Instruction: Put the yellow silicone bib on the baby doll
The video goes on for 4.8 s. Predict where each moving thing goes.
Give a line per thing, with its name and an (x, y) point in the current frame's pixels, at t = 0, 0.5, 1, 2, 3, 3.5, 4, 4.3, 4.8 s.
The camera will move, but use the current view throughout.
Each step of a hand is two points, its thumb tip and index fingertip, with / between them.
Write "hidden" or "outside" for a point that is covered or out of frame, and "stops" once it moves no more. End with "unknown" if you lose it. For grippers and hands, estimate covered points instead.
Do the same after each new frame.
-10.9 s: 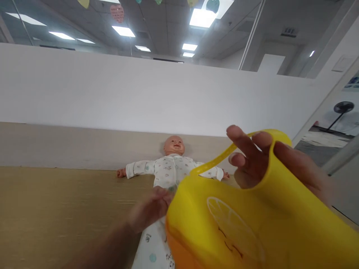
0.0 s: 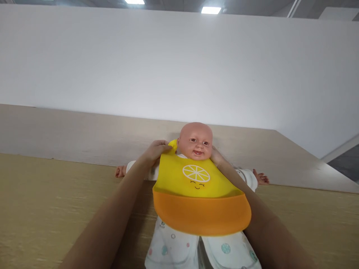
yellow silicone bib: (197, 187) (197, 186) (196, 186) (193, 184) (191, 181) (192, 180) (190, 166) (192, 168) (192, 175)
left hand: (175, 150)/(173, 148) (175, 149)/(173, 146) (178, 150)/(178, 153) (175, 147)/(176, 149) (175, 150)/(176, 148) (173, 165)/(174, 164) (171, 156)/(171, 155) (171, 167)/(173, 160) (178, 204)/(174, 180)
right hand: (200, 146)/(195, 149) (198, 145)/(197, 146) (199, 149)/(196, 150) (202, 152)/(200, 152) (201, 154)/(199, 154) (219, 172)/(215, 167) (218, 162)/(214, 153) (217, 165)/(213, 160) (229, 188)/(221, 177)

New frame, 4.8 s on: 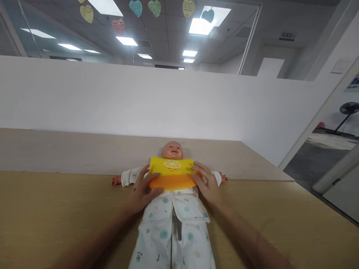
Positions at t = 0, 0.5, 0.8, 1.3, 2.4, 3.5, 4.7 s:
left hand: (161, 188)/(159, 175) (136, 182)/(139, 173) (134, 180)/(136, 173) (132, 174)/(133, 174) (134, 174)/(134, 174) (136, 182)/(137, 176) (135, 226)/(143, 215)
right hand: (193, 175)/(190, 170) (207, 179)/(204, 171) (209, 179)/(206, 174) (210, 175)/(208, 175) (209, 175)/(208, 176) (210, 180)/(207, 174) (203, 222)/(196, 207)

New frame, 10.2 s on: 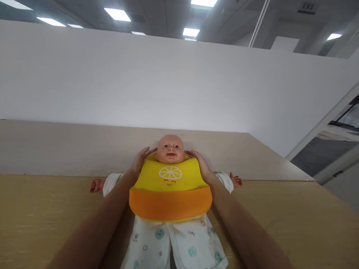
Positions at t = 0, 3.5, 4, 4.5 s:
yellow silicone bib: (171, 185) hidden outside outside
baby doll in white pajamas: (171, 213) hidden outside outside

